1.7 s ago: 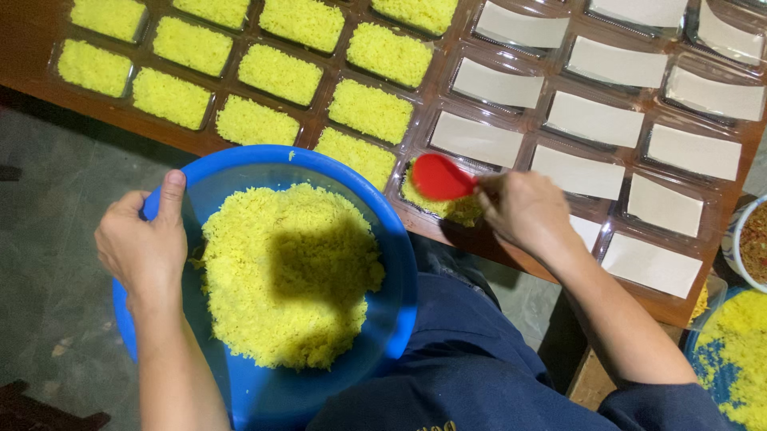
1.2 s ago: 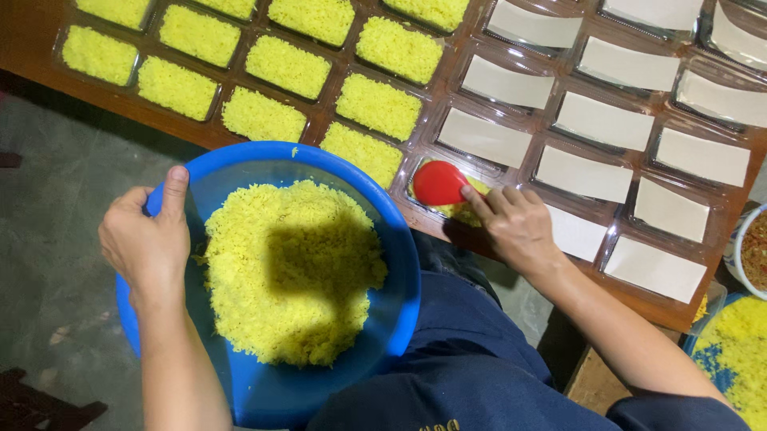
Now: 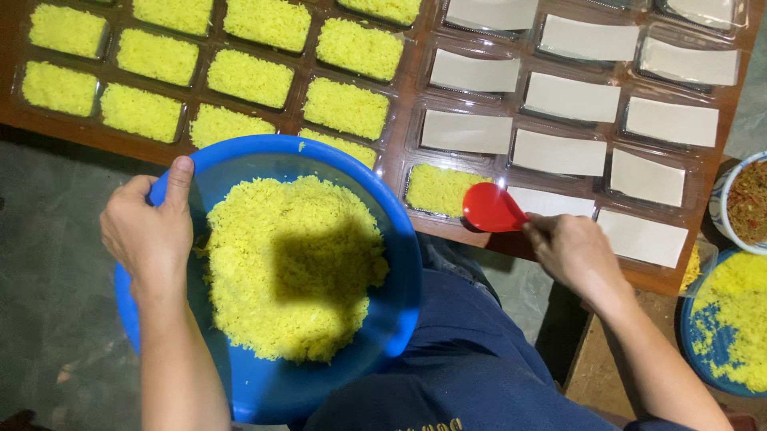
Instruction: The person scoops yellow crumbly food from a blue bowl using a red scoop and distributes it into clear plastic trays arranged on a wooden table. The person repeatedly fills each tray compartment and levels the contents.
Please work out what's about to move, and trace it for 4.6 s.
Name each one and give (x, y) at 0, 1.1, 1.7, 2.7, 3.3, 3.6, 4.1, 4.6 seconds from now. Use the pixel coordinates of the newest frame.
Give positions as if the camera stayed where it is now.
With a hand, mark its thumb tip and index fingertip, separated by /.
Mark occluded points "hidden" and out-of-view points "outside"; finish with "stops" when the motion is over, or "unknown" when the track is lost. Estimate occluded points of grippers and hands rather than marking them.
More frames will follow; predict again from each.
red plastic scoop: (494, 210) (484, 158) (347, 254) (438, 231) (457, 198) (483, 181) (468, 199) (473, 208)
left hand: (189, 165)/(165, 193) (189, 159)/(163, 190) (216, 148)/(179, 162) (203, 150)/(173, 177) (191, 151)/(167, 184) stops
right hand: (529, 228)/(531, 229) (492, 199)/(490, 190) (398, 274)/(376, 231) (479, 258)/(475, 239) (493, 213)/(485, 193) (512, 204)/(516, 183) (495, 216)/(496, 203) (501, 225)/(503, 220)

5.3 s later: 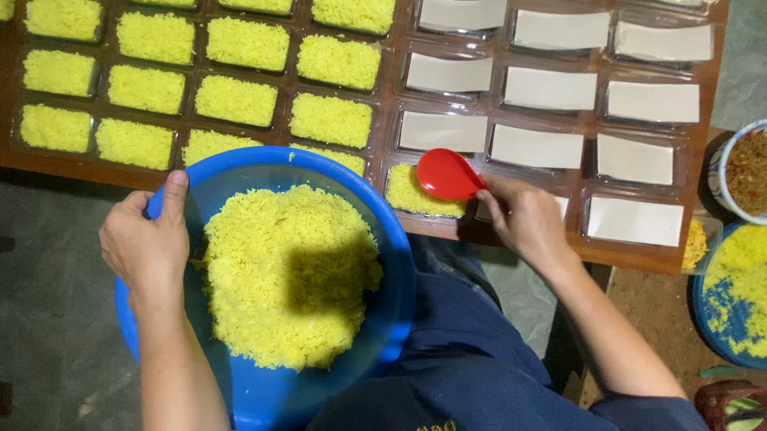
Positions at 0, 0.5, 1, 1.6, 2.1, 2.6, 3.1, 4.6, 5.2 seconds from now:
red plastic scoop: (449, 176) (448, 198) (448, 168) (479, 164) (473, 207) (467, 227) (337, 210) (384, 252) (453, 147)
left hand: (185, 180)/(166, 212) (185, 177)/(162, 210) (185, 178)/(163, 210) (186, 180)/(163, 211) (188, 176)/(165, 208) (188, 175)/(164, 203) (223, 163)/(191, 173) (215, 173)/(185, 201) (166, 192)/(149, 216)
right hand: (479, 192)/(478, 187) (477, 215)/(476, 196) (476, 187)/(478, 168) (510, 175)/(512, 180) (504, 221)/(504, 221) (496, 242)/(496, 231) (374, 232)/(362, 202) (418, 256)/(416, 255) (488, 158)/(485, 153)

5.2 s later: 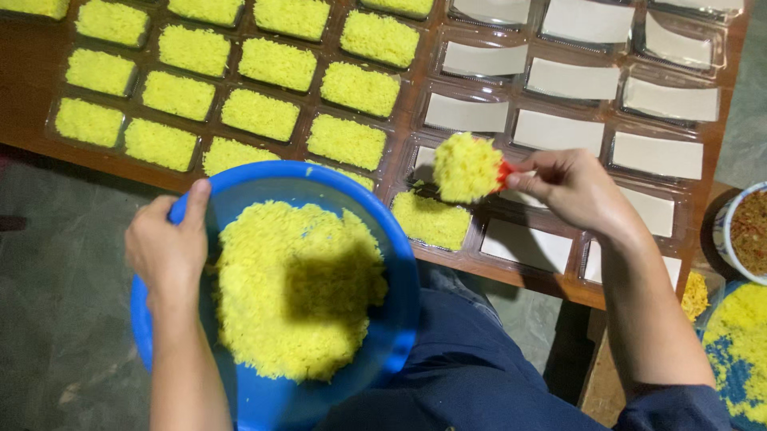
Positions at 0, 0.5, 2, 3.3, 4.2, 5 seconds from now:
red plastic scoop: (482, 170) (486, 158) (447, 194) (442, 193) (438, 193) (445, 202)
left hand: (205, 186)/(183, 207) (194, 194)/(170, 220) (201, 189)/(175, 213) stops
right hand: (516, 184)/(512, 179) (509, 172)/(512, 157) (482, 203)/(474, 196) (470, 204)/(468, 198) (468, 211)/(461, 191) (477, 228)/(468, 204)

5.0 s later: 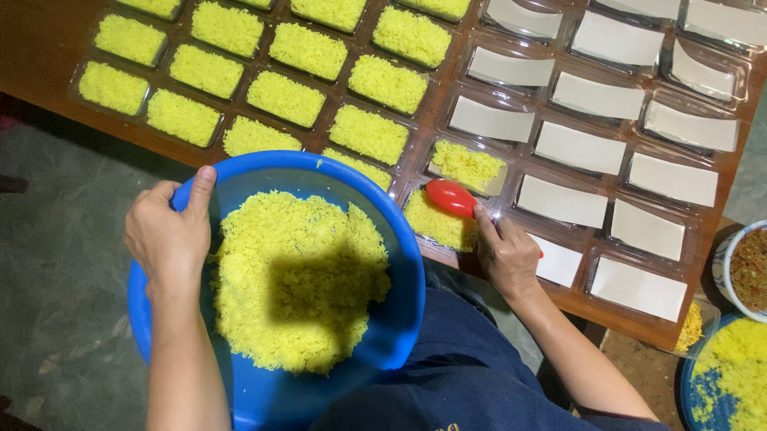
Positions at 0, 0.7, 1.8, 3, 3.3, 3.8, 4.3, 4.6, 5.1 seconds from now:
red plastic scoop: (453, 199) (452, 195) (500, 166) (344, 229) (335, 256) (374, 250) (373, 242) (408, 225) (492, 172)
left hand: (213, 172)/(187, 197) (212, 171)/(185, 196) (213, 169)/(187, 193) (249, 161)/(216, 178) (250, 158)/(216, 174) (232, 161)/(197, 171) (232, 162)/(194, 172) (229, 163)/(196, 178) (225, 165)/(195, 187)
right hand: (484, 226)/(477, 202) (483, 201)/(474, 192) (538, 176)/(531, 169) (386, 257)/(363, 217) (361, 269)/(360, 257) (408, 270)/(402, 259) (412, 263)/(408, 246) (453, 249)/(442, 238) (520, 189)/(527, 178)

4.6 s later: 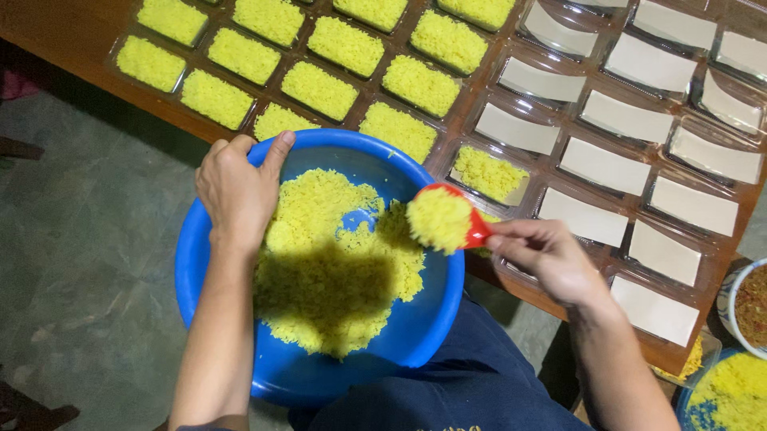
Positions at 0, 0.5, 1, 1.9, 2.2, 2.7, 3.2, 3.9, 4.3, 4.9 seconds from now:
red plastic scoop: (452, 219) (530, 178) (510, 176) (518, 173) (501, 176) (511, 188) (510, 178) (483, 175) (503, 155) (474, 204)
right hand: (497, 246)/(485, 235) (558, 197)/(565, 187) (536, 194)/(544, 182) (547, 187)/(545, 176) (524, 194)/(527, 183) (539, 208)/(538, 191) (534, 196)/(535, 182) (502, 183)/(505, 181) (531, 162)/(526, 156) (514, 222)/(495, 201)

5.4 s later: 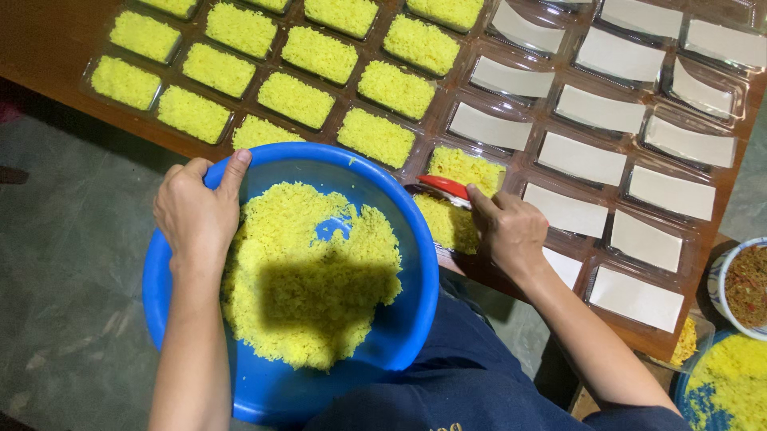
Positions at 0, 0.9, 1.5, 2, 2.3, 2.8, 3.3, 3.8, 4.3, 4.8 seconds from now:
red plastic scoop: (447, 188) (508, 177) (490, 182) (351, 256) (361, 249) (481, 175) (484, 172) (490, 158) (506, 166) (530, 145)
left hand: (247, 157)/(215, 177) (248, 157)/(213, 176) (252, 154)/(214, 164) (264, 154)/(227, 167) (262, 152)/(227, 168) (258, 148)/(222, 161) (254, 151)/(220, 170) stops
right hand: (477, 201)/(470, 186) (537, 192)/(539, 181) (516, 198)/(516, 183) (392, 274)/(375, 239) (399, 269)/(398, 248) (516, 206)/(507, 192) (509, 187)/(510, 172) (522, 174)/(523, 162) (541, 185)/(541, 174) (561, 167)/(561, 157)

